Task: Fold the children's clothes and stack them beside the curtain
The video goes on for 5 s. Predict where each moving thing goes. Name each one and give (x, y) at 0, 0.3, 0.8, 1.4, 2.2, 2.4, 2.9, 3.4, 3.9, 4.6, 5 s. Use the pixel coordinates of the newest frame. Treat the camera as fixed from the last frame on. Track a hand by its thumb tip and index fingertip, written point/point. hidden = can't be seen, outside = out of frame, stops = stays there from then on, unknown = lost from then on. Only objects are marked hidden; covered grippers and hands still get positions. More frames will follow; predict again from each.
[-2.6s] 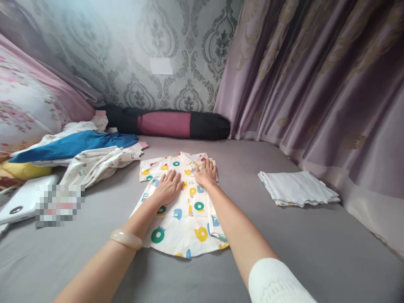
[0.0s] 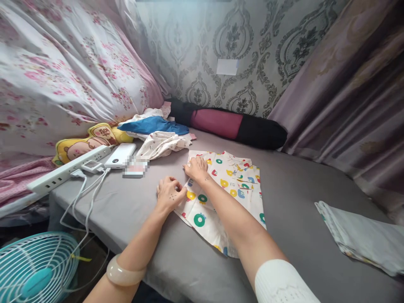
white child's shirt with colorful letter print: (222, 199) (221, 199) (221, 200) (228, 204) (230, 206) (229, 206) (227, 208) (227, 207) (228, 206) (230, 204) (230, 203)
left hand: (183, 188)/(181, 193) (182, 189)/(181, 194) (189, 186)/(187, 191) (196, 191)/(195, 194) (202, 206)/(207, 199) (204, 211)/(209, 203) (190, 187)/(191, 186) (182, 183)/(184, 183) (182, 185)/(184, 185) (182, 186)/(184, 186) (190, 190)/(191, 187)
right hand: (185, 164)/(191, 162) (191, 165)/(190, 163) (209, 155)/(207, 159) (226, 168)/(225, 168) (211, 165)/(214, 159) (211, 162)/(216, 157) (211, 161)/(215, 157) (215, 160)/(215, 158) (208, 171)/(214, 164) (191, 201)/(199, 186) (194, 203)/(197, 187)

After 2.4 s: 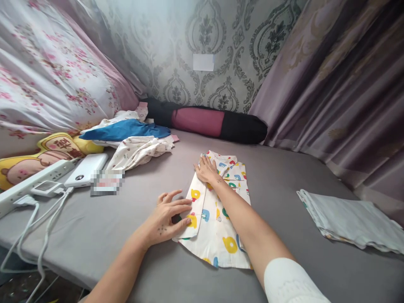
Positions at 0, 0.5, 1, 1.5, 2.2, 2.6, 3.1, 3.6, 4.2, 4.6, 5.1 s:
left hand: (189, 220)/(195, 210) (173, 196)/(175, 194) (164, 192)/(167, 191) (164, 194)/(167, 193) (164, 196)/(166, 194) (173, 200)/(174, 195) stops
right hand: (195, 164)/(200, 157) (196, 163)/(200, 157) (199, 161)/(200, 158) (193, 174)/(199, 166) (175, 212)/(183, 192) (179, 213)/(182, 194) (229, 166)/(227, 162) (223, 165)/(222, 162) (216, 167)/(213, 159) (208, 174)/(206, 164) (205, 162)/(207, 157)

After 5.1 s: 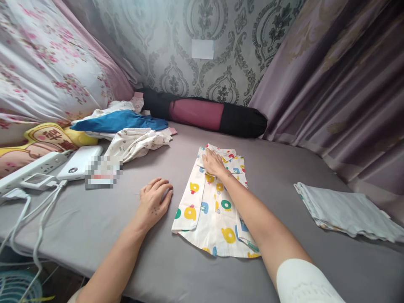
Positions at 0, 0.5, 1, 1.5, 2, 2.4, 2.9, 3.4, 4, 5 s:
left hand: (171, 191)/(173, 189) (171, 191)/(173, 189) (171, 191)/(173, 189) (186, 209)/(192, 198) (187, 213)/(193, 201) (186, 213)/(193, 201) (186, 213)/(192, 202) (186, 213)/(192, 201) (187, 214)/(191, 200) (185, 202)/(183, 191)
right hand: (204, 156)/(206, 150) (198, 157)/(203, 152) (195, 159)/(200, 153) (200, 160)/(205, 153) (202, 151)/(205, 147) (201, 153)/(206, 147) (222, 153)/(230, 150) (222, 156)/(229, 152) (212, 167)/(219, 159) (253, 202)/(252, 207)

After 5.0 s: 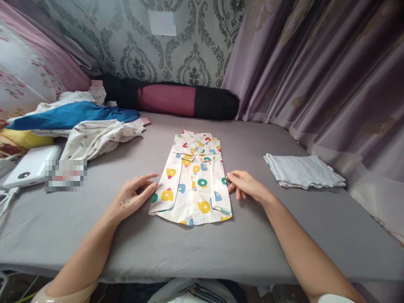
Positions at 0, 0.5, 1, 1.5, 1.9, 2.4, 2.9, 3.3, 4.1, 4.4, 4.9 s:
white child's shirt with colorful letter print: (194, 178) (194, 178) (194, 178) (195, 171) (194, 165) stops
left hand: (158, 185)/(159, 177) (158, 189)/(162, 192) (160, 197)/(165, 190) (160, 188)/(162, 188) (160, 187)/(159, 186) (159, 184)/(159, 175) (193, 187)/(197, 173) (191, 189)/(197, 177) (184, 185)/(189, 174) (173, 177)/(177, 168) (173, 176)/(177, 170)
right hand: (225, 175)/(225, 180) (226, 203)/(217, 198) (228, 207)/(218, 199) (223, 196)/(224, 202) (225, 187)/(236, 198) (230, 175)/(227, 183) (199, 198)/(195, 180) (198, 199)/(192, 182) (204, 194)/(197, 179) (213, 190)/(210, 173) (214, 190)/(211, 173)

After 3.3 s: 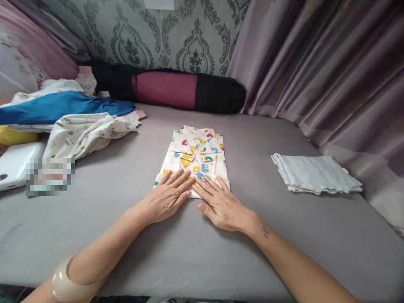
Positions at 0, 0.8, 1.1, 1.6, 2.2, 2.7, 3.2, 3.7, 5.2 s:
left hand: (189, 194)/(196, 179) (183, 189)/(189, 175) (170, 180)/(175, 168) (170, 180)/(174, 171) (183, 197)/(185, 196) (183, 190)/(183, 194) (186, 193)/(185, 191) (166, 179)/(173, 177) (172, 161)/(173, 164)
right hand: (198, 207)/(191, 186) (204, 202)/(197, 183) (215, 197)/(212, 176) (216, 197)/(213, 175) (212, 199)/(203, 199) (206, 198)/(199, 194) (203, 192)/(198, 191) (227, 186)/(216, 183) (224, 169)/(224, 174)

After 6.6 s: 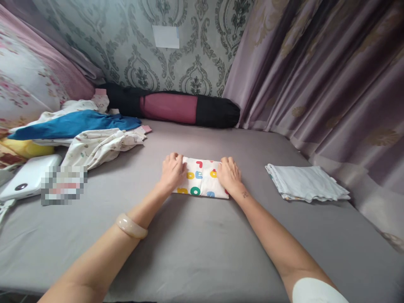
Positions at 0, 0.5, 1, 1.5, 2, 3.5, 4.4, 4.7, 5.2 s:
left hand: (184, 164)/(184, 160) (196, 170)/(195, 161) (196, 170)/(196, 162) (193, 167)/(188, 160) (188, 170)/(186, 160) (189, 182)/(192, 169) (191, 170)/(187, 160) (191, 170)/(186, 160) (195, 170)/(191, 161)
right hand: (221, 164)/(220, 164) (199, 174)/(198, 162) (199, 173)/(198, 163) (202, 170)/(211, 162) (209, 172)/(212, 162) (207, 183)/(204, 170) (209, 172)/(213, 163) (209, 173)/(213, 162) (203, 171)/(206, 162)

